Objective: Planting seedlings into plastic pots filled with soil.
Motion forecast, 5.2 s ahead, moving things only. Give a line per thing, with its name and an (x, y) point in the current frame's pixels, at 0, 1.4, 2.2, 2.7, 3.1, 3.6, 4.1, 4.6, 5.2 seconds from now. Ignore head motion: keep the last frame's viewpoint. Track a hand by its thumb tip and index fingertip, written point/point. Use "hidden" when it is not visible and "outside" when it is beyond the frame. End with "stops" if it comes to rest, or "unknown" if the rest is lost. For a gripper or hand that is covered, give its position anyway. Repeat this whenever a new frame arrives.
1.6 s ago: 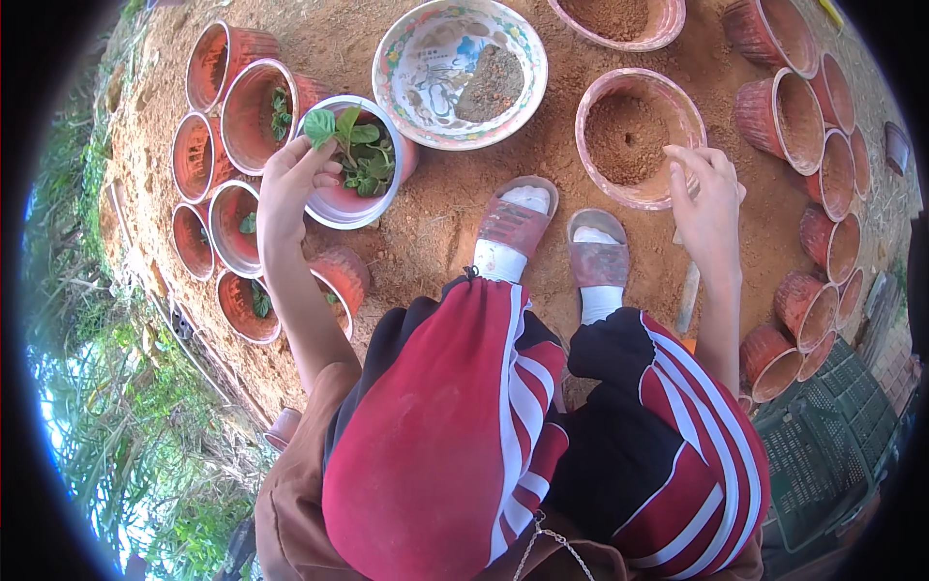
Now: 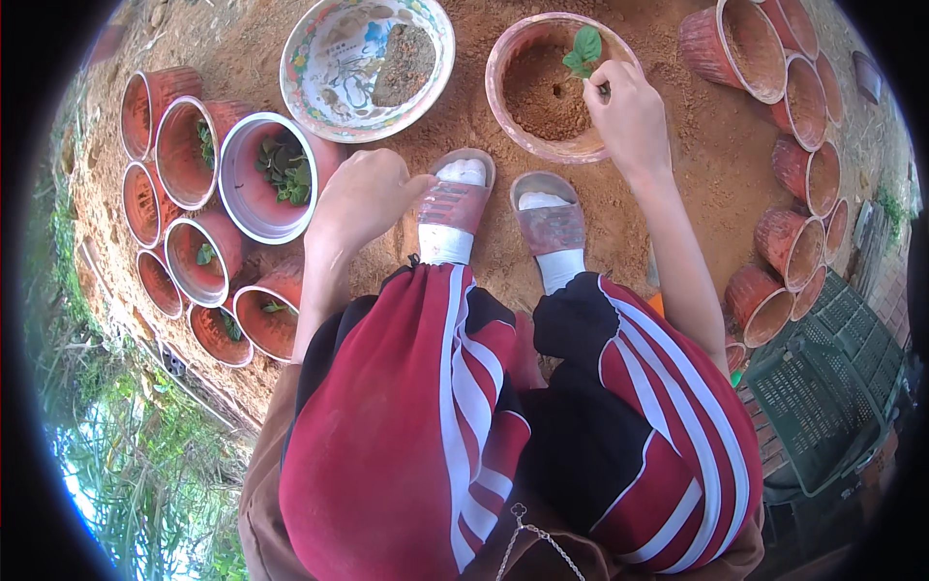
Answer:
green leafy seedling: (585, 55) (548, 71) (553, 73) (548, 75) (554, 87) (550, 65) (553, 74) stops
left hand: (429, 182)/(395, 195) (455, 116)/(424, 122) (446, 114)/(423, 118) (436, 114)/(423, 109) (471, 123)/(444, 133) (567, 108)/(555, 102) (552, 123)/(543, 115) (550, 123)/(537, 120) (549, 124)/(534, 121)
right hand: (593, 81)/(601, 83) (571, 93)/(568, 76) (560, 94)/(563, 94) (563, 97)/(564, 95) (571, 82)/(569, 84) (561, 81)/(563, 82) (568, 78)/(563, 77) (568, 79)/(562, 81) (579, 75)/(573, 74)

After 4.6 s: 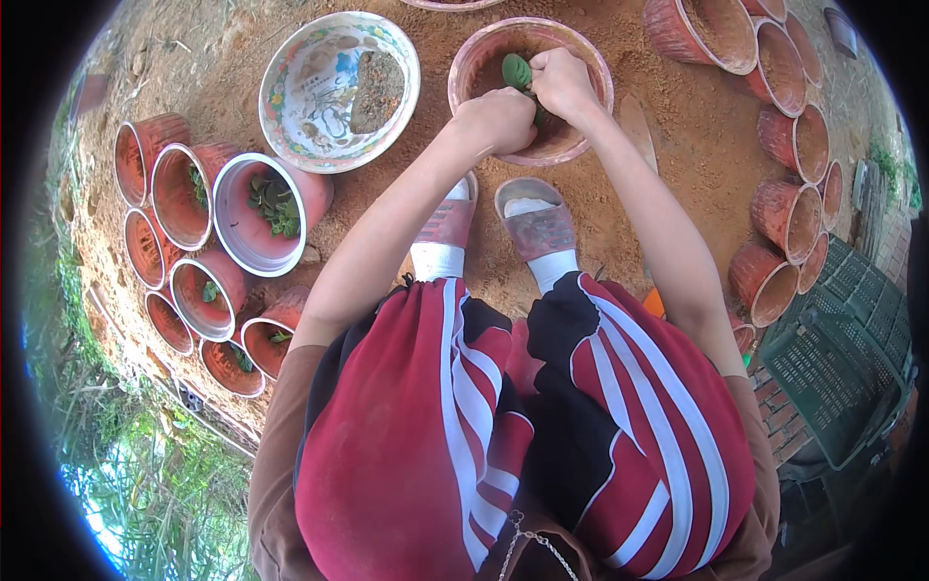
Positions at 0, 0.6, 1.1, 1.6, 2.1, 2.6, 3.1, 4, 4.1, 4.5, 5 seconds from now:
green leafy seedling: (520, 76) (521, 78) (523, 80) (519, 96) stops
orange and green spray bottle: (655, 302) (655, 302) (655, 302) (655, 302) (655, 302) (655, 302) (655, 302) (655, 302) (655, 302) (655, 302) (649, 246)
left hand: (525, 127)/(513, 125) (524, 127)/(511, 126) (526, 130)/(511, 128) (504, 122)/(489, 118) (470, 77)/(447, 89) (468, 76)/(451, 79) (467, 73)/(447, 75) (449, 140)/(448, 127) (451, 136)/(451, 121) (476, 106)/(469, 85) (483, 106)/(475, 78)
right hand: (539, 80)/(534, 82) (548, 74)/(544, 75) (546, 107)/(543, 108) (559, 83)/(565, 79) (512, 116)/(506, 119) (499, 76)/(490, 81) (491, 72)/(493, 72) (805, 385)/(800, 373) (792, 395)/(781, 384) (740, 394)/(715, 370) (702, 262)/(675, 291)

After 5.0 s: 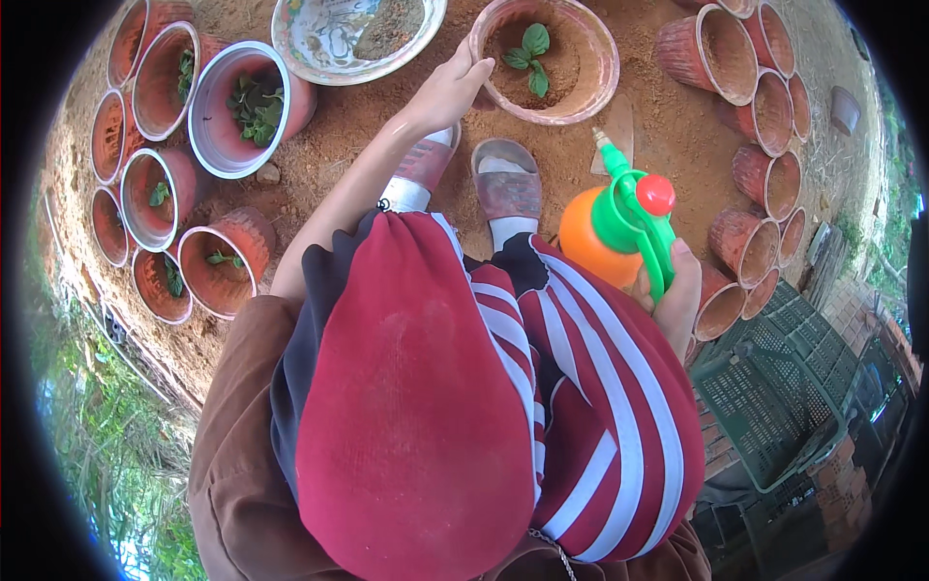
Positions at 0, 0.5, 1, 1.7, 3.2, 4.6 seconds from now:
orange and green spray bottle: (615, 225) (578, 174) (574, 174) (579, 176) stops
right hand: (669, 242)/(639, 267) (636, 133)/(609, 185) (622, 134)/(602, 186) (632, 142)/(609, 191) (638, 143)/(615, 195) (621, 147)/(601, 201)

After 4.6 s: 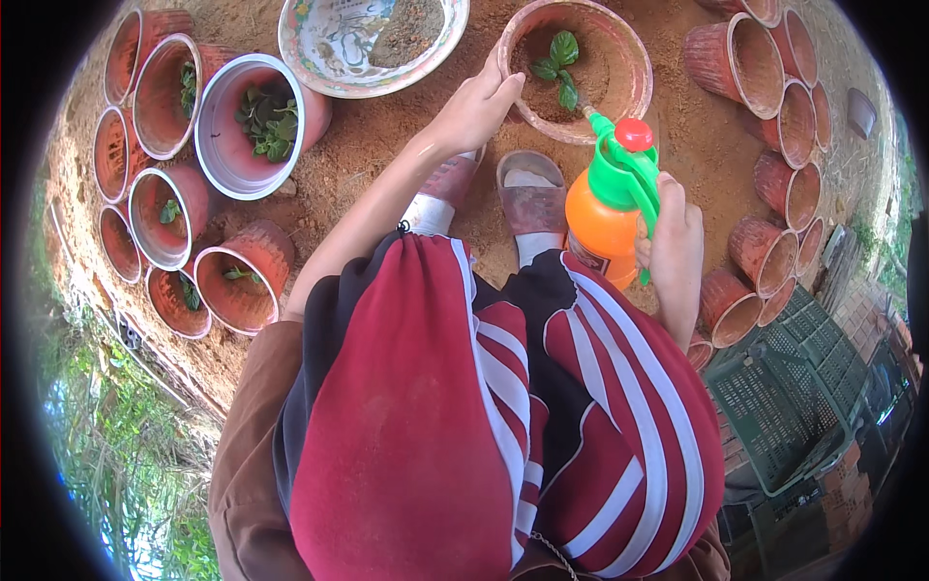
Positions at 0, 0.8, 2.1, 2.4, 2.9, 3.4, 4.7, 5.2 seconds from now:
green leafy seedling: (559, 67) (559, 67) (546, 60) (503, 67) hidden outside stops
red plastic pot with soil: (573, 71) (577, 69) (557, 59) (510, 55) hidden outside outside outside
red plastic pot with soil: hidden hidden outside outside outside outside (576, 3) (569, 80)
orange and green spray bottle: (613, 203) (622, 202) (734, 283) (733, 287) (725, 301) (725, 292) (726, 320) (726, 320)
left hand: (520, 74)/(515, 43) (521, 77)/(515, 48) (502, 100)/(513, 101) (452, 114)/(461, 119) outside outside (509, 17)/outside (504, 84)/(504, 38)
right hand: (661, 174)/(637, 228) (671, 176)/(643, 228) (737, 306)/(727, 309) (730, 244)/(720, 245) (751, 235)/(742, 236) (746, 284)/(738, 285) (679, 353)/(680, 354) (675, 186)/(669, 180)

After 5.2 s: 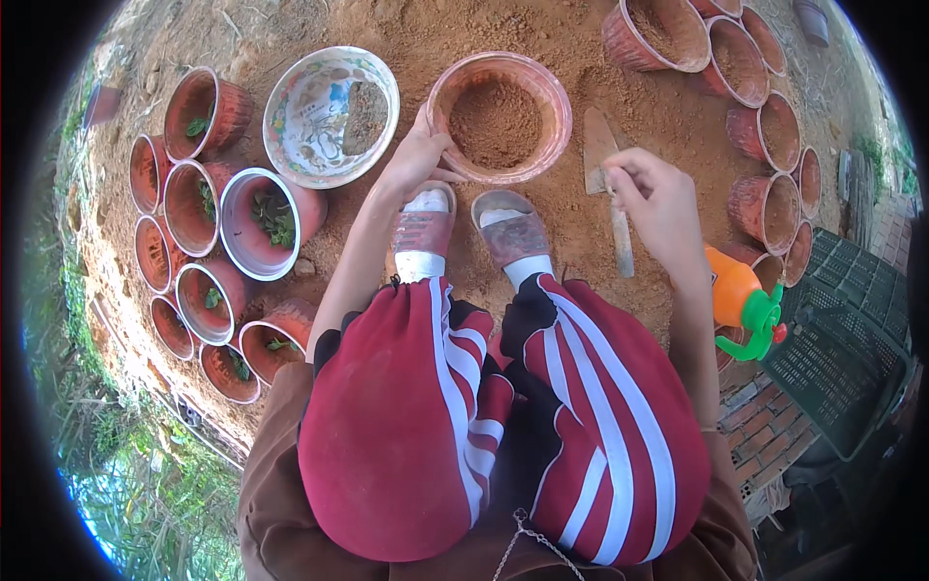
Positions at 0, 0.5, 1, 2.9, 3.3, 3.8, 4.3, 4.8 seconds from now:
metal garden trowel: (605, 177) (605, 177) (605, 177) (605, 177) (605, 177) (616, 176) (633, 174) outside
left hand: (451, 141)/(443, 101) (463, 142)/(456, 95) (461, 140)/(453, 94) (466, 138)/(457, 89) (472, 144)/(464, 92) (453, 124)/(451, 111) (375, 151)/(380, 141) (377, 150)/(384, 140)
right hand: (615, 175)/(611, 172) (507, 112)/(521, 109) (507, 107)/(525, 120) (516, 108)/(539, 121) (540, 100)/(555, 111) (622, 224)/(635, 228) (626, 236)/(638, 235) (706, 13)/outside

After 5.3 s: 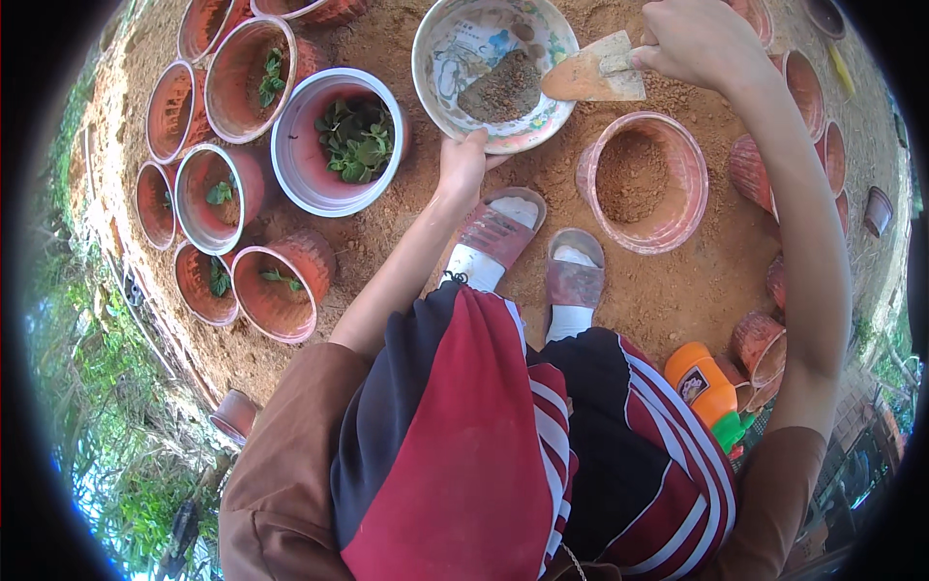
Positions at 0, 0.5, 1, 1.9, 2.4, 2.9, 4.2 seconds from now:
metal garden trowel: (613, 67) (599, 83) (589, 90) (725, 205) (717, 233) (710, 239) (680, 231)
left hand: (484, 128)/(486, 116) (487, 129)/(483, 113) (481, 129)/(481, 119) (520, 148)/(532, 149) (603, 192)/(600, 124) (609, 212)/(610, 142) (600, 187)/(605, 127)
right hand: (649, 59)/(686, 51) (651, 81)/(670, 77) (654, 96)/(658, 82) (783, 267)/(786, 249) (762, 300)/(775, 279) (742, 302)/(768, 289) (698, 300)/(706, 265)

